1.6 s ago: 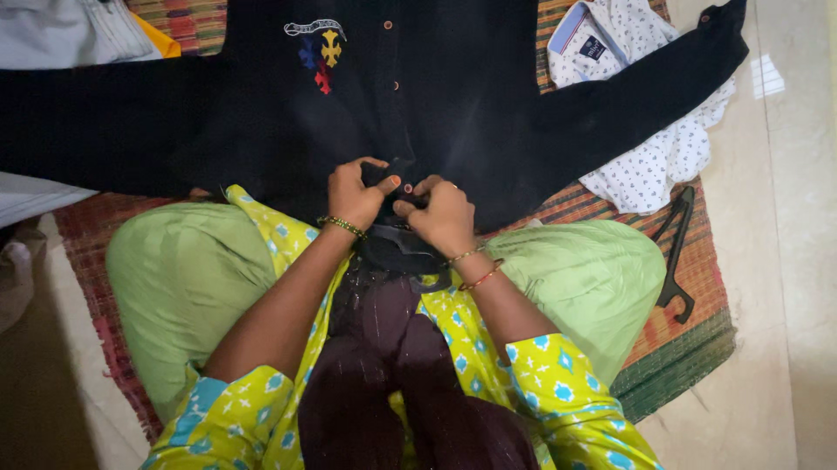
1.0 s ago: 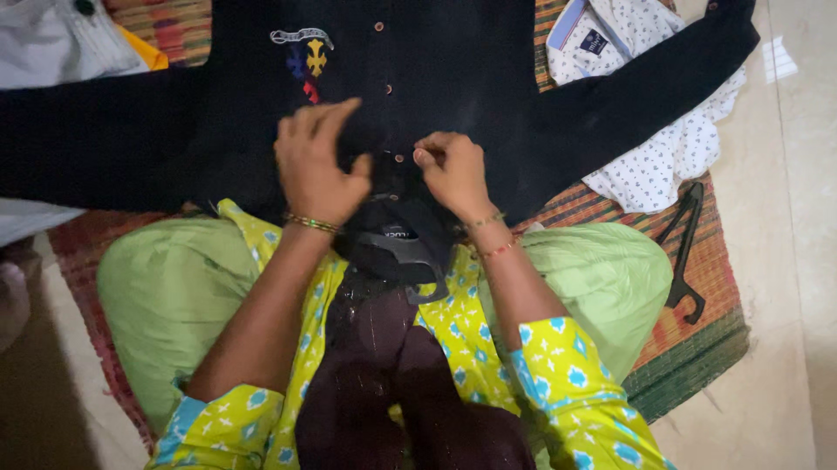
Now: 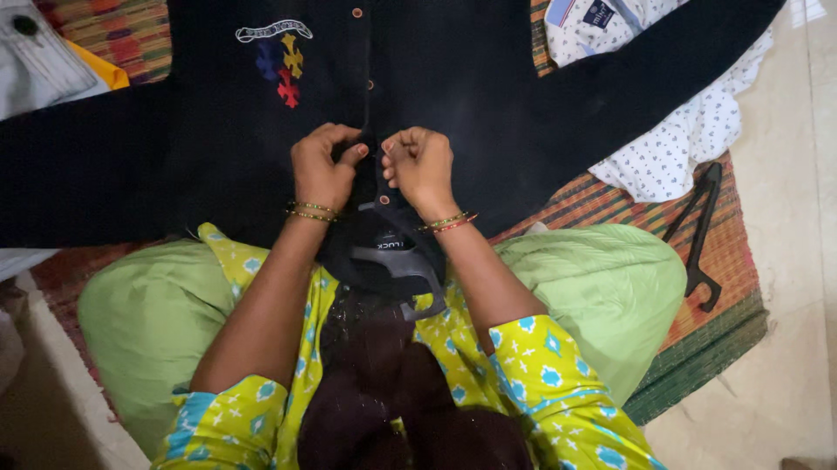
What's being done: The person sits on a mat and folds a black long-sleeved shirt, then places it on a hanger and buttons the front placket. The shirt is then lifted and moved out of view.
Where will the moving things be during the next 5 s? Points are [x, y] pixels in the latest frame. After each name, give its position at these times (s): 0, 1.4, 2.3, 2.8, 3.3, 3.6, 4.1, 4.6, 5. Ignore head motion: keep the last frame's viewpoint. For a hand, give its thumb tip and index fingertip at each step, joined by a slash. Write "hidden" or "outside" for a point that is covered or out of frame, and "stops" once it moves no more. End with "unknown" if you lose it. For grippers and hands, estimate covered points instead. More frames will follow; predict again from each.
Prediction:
black long-sleeved shirt: [366, 94] [372, 87] [364, 88] [366, 80] [371, 76] [371, 75] [370, 68] [371, 71] [367, 82]
left hand: [365, 149]/[358, 134] [365, 100]/[364, 69] [357, 97]/[357, 82] [359, 100]/[362, 86] [368, 86]/[367, 88] [373, 88]/[364, 87] [376, 94]/[367, 86] [374, 93]/[369, 90] [352, 91]/[343, 81]
right hand: [389, 140]/[387, 148] [384, 101]/[383, 78] [375, 82]/[374, 93] [378, 84]/[373, 92] [380, 89]/[377, 92] [384, 87]/[374, 87] [379, 78]/[379, 80] [387, 92]/[380, 79] [387, 90]/[385, 78]

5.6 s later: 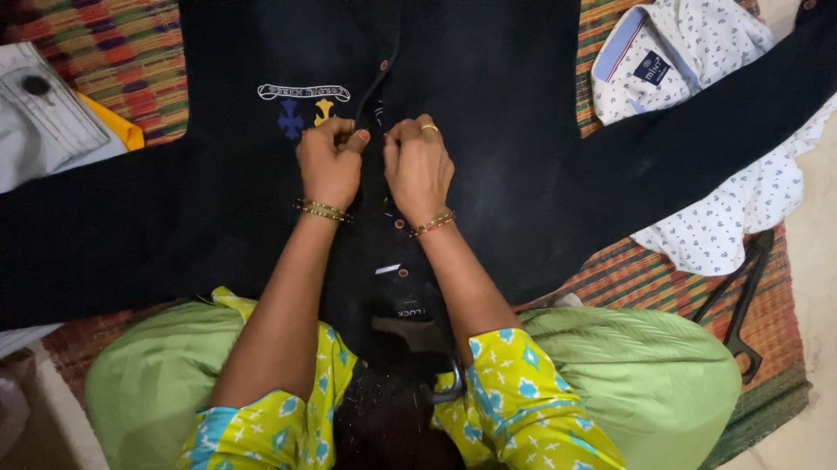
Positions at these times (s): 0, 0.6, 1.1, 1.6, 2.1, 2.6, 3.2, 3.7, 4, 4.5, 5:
left hand: [365, 133]/[356, 128] [382, 136]/[376, 130] [369, 131]/[384, 133] [390, 141]/[380, 134] [391, 146]/[384, 136] [389, 143]/[384, 136] [393, 146]/[384, 134] [397, 139]/[383, 132] [398, 146]/[385, 135] [386, 136]/[383, 135] [376, 136]/[376, 140]
right hand: [391, 137]/[396, 137] [392, 130]/[398, 139] [396, 129]/[399, 139] [400, 128]/[392, 135] [398, 127]/[393, 133] [396, 126]/[392, 139] [402, 130]/[403, 117] [396, 135]/[400, 120] [399, 133]/[401, 119] [395, 136]/[401, 113] [392, 141]/[399, 128]

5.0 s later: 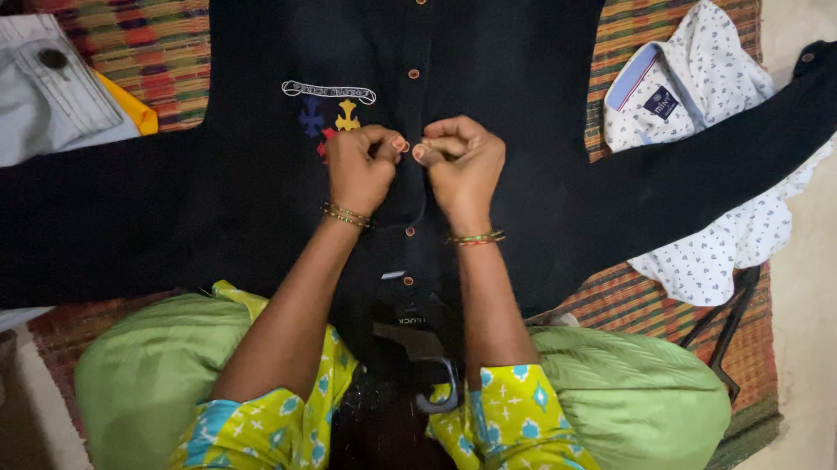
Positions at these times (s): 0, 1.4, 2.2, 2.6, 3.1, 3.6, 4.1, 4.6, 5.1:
left hand: [401, 138]/[401, 141] [368, 198]/[364, 178] [404, 234]/[408, 211] [406, 224]/[407, 220] [406, 203]/[404, 196] stops
right hand: [418, 145]/[427, 133] [420, 200]/[421, 200] [417, 193]/[421, 199] [423, 185]/[418, 194] [422, 191]/[416, 200] stops

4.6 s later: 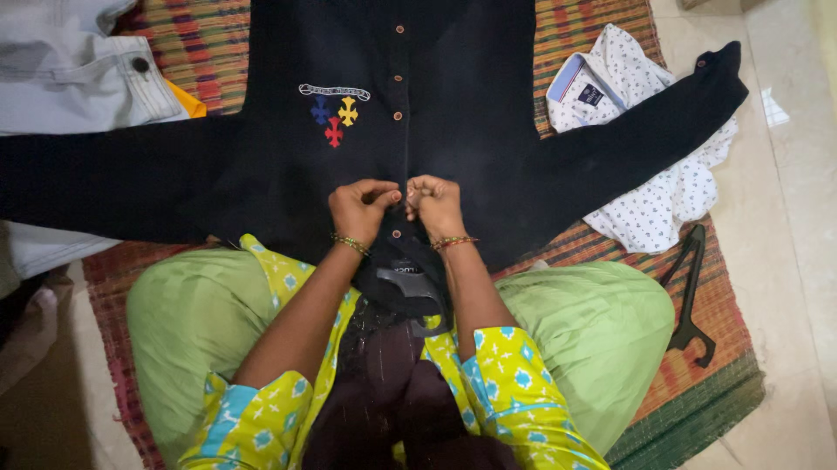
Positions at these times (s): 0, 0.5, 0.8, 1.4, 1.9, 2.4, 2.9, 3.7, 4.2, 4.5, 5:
black long-sleeved shirt: [396, 128] [394, 128] [395, 129] [393, 131] [394, 129] [394, 132] [396, 136] [398, 139] [394, 146] stops
left hand: [396, 193]/[393, 185] [397, 193]/[394, 188] [395, 191]/[394, 185] [394, 191]/[385, 174] [396, 195]/[370, 170] [395, 191]/[367, 172] [396, 188]/[368, 171] [390, 190]/[369, 175] [388, 223]/[377, 204] [377, 216]/[366, 202] [375, 213]/[372, 208]
right hand: [410, 194]/[404, 191] [407, 187]/[403, 190] [406, 187]/[403, 188] [400, 183]/[399, 190] [406, 180]/[404, 178] [408, 186]/[408, 174] [406, 184]/[408, 181] [407, 193]/[407, 181] [418, 201]/[416, 186] [394, 235]/[404, 232] [402, 245]/[403, 242]

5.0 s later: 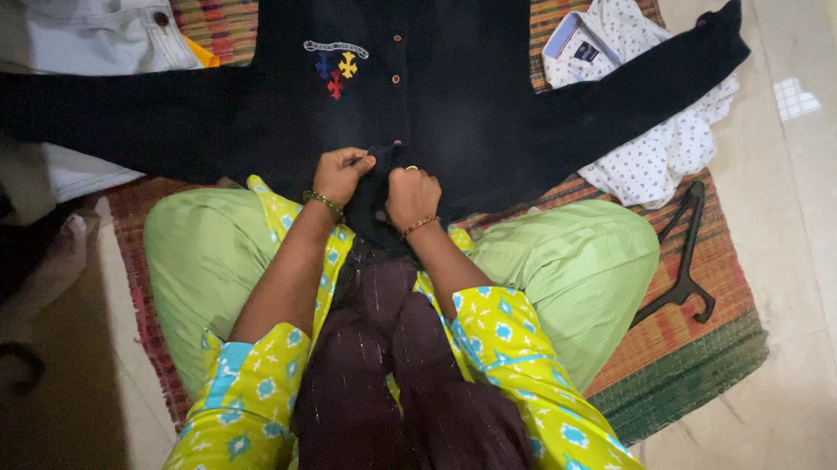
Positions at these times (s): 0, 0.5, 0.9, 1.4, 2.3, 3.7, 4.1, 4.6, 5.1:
left hand: [373, 160]/[370, 157] [388, 170]/[379, 160] [390, 173]/[388, 161] [390, 176]/[390, 163] [394, 181]/[389, 171] [385, 165]/[382, 155] [387, 169]/[384, 159] [390, 173]/[389, 162] [386, 158]/[393, 167]
right hand: [399, 191]/[400, 188] [396, 172]/[403, 176] [402, 173]/[404, 176] [404, 173]/[405, 177] [408, 179]/[410, 171] [398, 164]/[406, 172] [398, 167]/[405, 176] [402, 173]/[405, 175] [407, 171]/[407, 176]

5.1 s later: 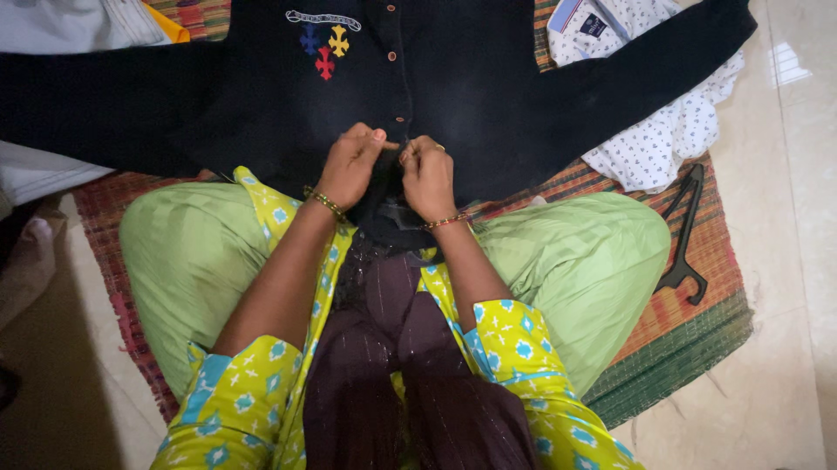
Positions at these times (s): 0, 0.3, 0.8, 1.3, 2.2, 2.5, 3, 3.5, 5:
left hand: [386, 137]/[393, 147] [382, 142]/[390, 144] [392, 164]/[392, 148] [399, 159]/[393, 138] [409, 150]/[393, 141] [395, 149]/[391, 142] [381, 149]/[375, 137] [379, 148]/[378, 135] [398, 151]/[396, 134]
right hand: [408, 151]/[408, 157] [409, 154]/[410, 156] [410, 155]/[411, 152] [414, 147]/[410, 143] [413, 154]/[411, 150] [404, 155]/[407, 153] [400, 155]/[400, 155] [400, 145]/[406, 133] [410, 135]/[437, 123]

